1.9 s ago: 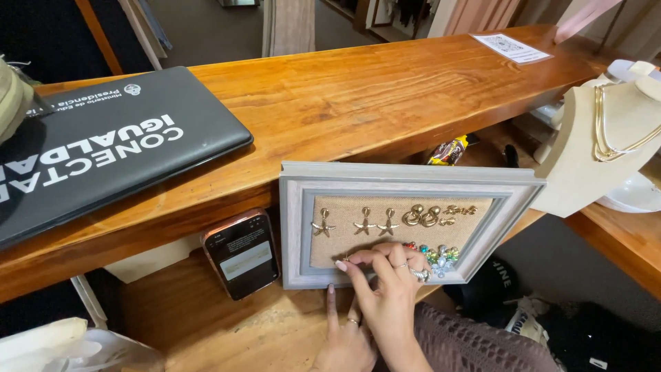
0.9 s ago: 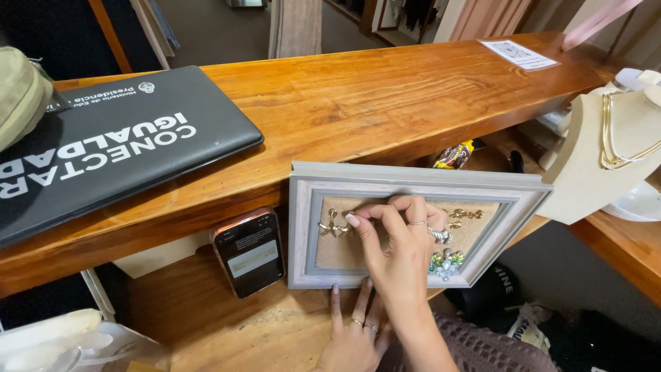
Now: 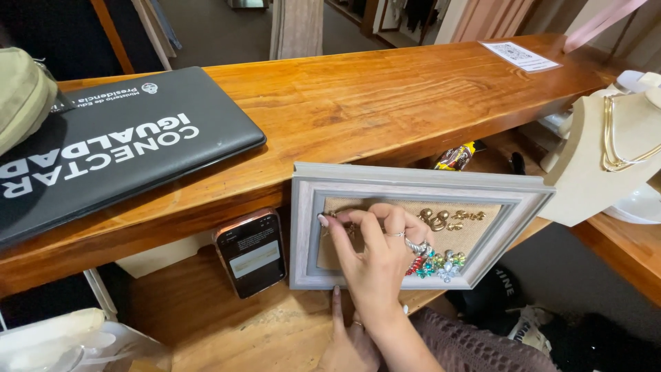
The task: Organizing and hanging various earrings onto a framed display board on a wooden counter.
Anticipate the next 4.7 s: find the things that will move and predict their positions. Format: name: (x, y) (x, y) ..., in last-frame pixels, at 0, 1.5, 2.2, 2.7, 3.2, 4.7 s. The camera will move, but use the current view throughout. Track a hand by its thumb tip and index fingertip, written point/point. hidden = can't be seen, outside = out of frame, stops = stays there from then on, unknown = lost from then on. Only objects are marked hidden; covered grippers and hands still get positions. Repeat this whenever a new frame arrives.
teal gem drop earring: hidden (425, 268) (425, 268) (425, 268) hidden (397, 270)
left hand: (393, 348)/(402, 310) (389, 356)/(399, 318) (389, 351)/(397, 314) (392, 333)/(407, 303) stops
right hand: (327, 216)/(343, 222) (333, 214)/(340, 220) (329, 209)/(363, 212) (414, 219)/(436, 223) (379, 252)/(378, 245) (405, 269)/(411, 263)

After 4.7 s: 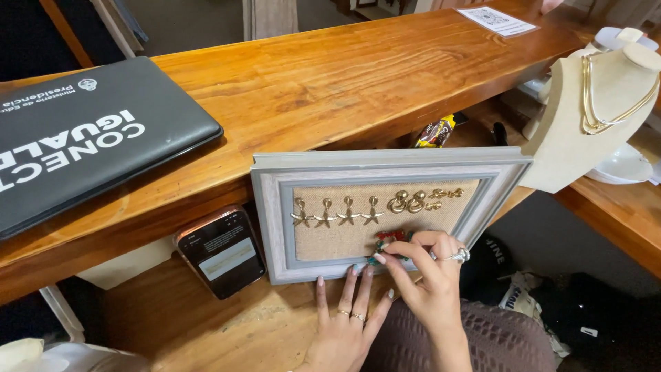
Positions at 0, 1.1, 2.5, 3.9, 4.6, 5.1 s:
teal gem drop earring: (375, 257) (379, 245) (298, 251) stops
teal gem drop earring: (408, 242) (408, 242) (408, 242) (392, 260) (315, 256) (316, 253)
right hand: (383, 255)/(388, 249) (375, 247)/(389, 246) (303, 240)/(327, 248) (393, 254)/(401, 255) (322, 248)/(328, 248) (320, 244)/(329, 245)

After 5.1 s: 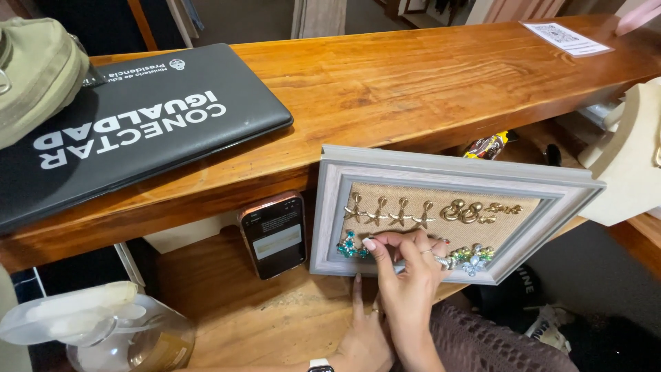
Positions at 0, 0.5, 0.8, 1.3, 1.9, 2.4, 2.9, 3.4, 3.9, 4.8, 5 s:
small red gem earring: (430, 241) (430, 241) (430, 241) (430, 241) (430, 241) (430, 241) (430, 241) (430, 241) (426, 244) (400, 251) (392, 244)
right hand: (369, 241)/(376, 243) (396, 247)/(415, 246) (411, 243)/(418, 245) (368, 240)/(379, 242) (372, 241)/(381, 244) (376, 240)/(405, 246) (475, 248)/(479, 249) (439, 251)/(463, 249) (425, 243)/(442, 240) (402, 253)/(405, 251) (396, 247)/(399, 246)

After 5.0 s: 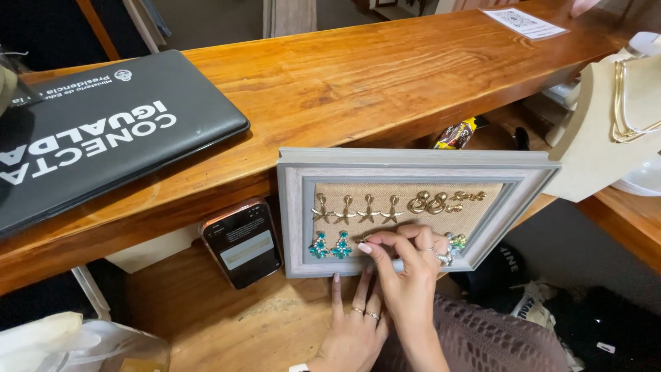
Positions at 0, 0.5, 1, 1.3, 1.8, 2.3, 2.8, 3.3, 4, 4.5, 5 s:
curved red gem earring: (407, 242) (407, 242) (407, 242) (409, 240) (389, 252) (378, 249) (378, 246) stops
right hand: (365, 243)/(369, 242) (367, 233)/(384, 238) (444, 237)/(446, 234) (402, 240)/(425, 237) (391, 254)/(398, 252) (386, 242)/(387, 242) (388, 237)/(391, 237) (392, 235)/(390, 236) (384, 263)/(394, 245) (386, 252)/(388, 238) (436, 250)/(461, 233)

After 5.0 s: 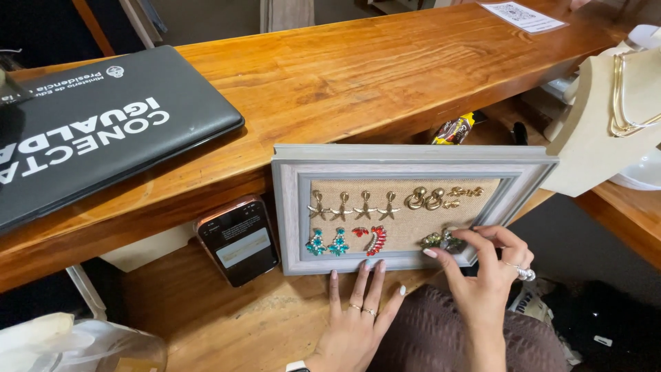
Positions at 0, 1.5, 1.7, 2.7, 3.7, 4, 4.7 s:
green crystal cluster earring: (431, 241) (399, 241) (401, 237) stops
pale blue crystal drop earring: hidden hidden hidden hidden (427, 250) (395, 274) (394, 272)
right hand: (432, 248)/(457, 230) (403, 239)/(415, 236) (404, 238)/(422, 236) (434, 230)/(456, 233) (428, 251)/(436, 253) (399, 270)/(405, 265) (443, 240)/(468, 239)

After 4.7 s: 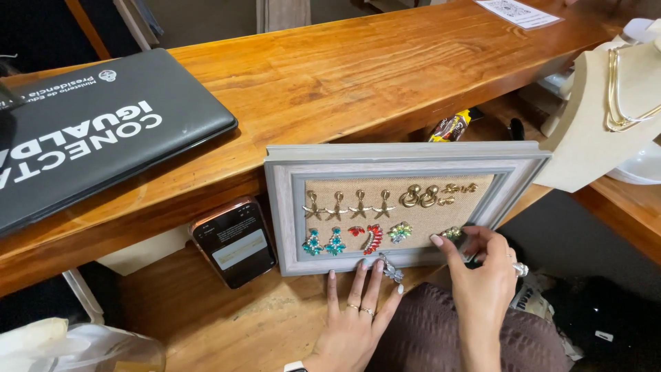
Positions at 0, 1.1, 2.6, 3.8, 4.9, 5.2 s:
green crystal cluster earring: (450, 236) (425, 235) (424, 230) stops
pale blue crystal drop earring: (391, 270) (391, 270) (391, 270) (391, 270) (440, 260) (448, 243)
right hand: (439, 238)/(464, 236) (434, 235)/(438, 232) (433, 228)/(443, 231) (408, 248)/(439, 227) (447, 254)/(447, 252) (459, 237)/(458, 236)

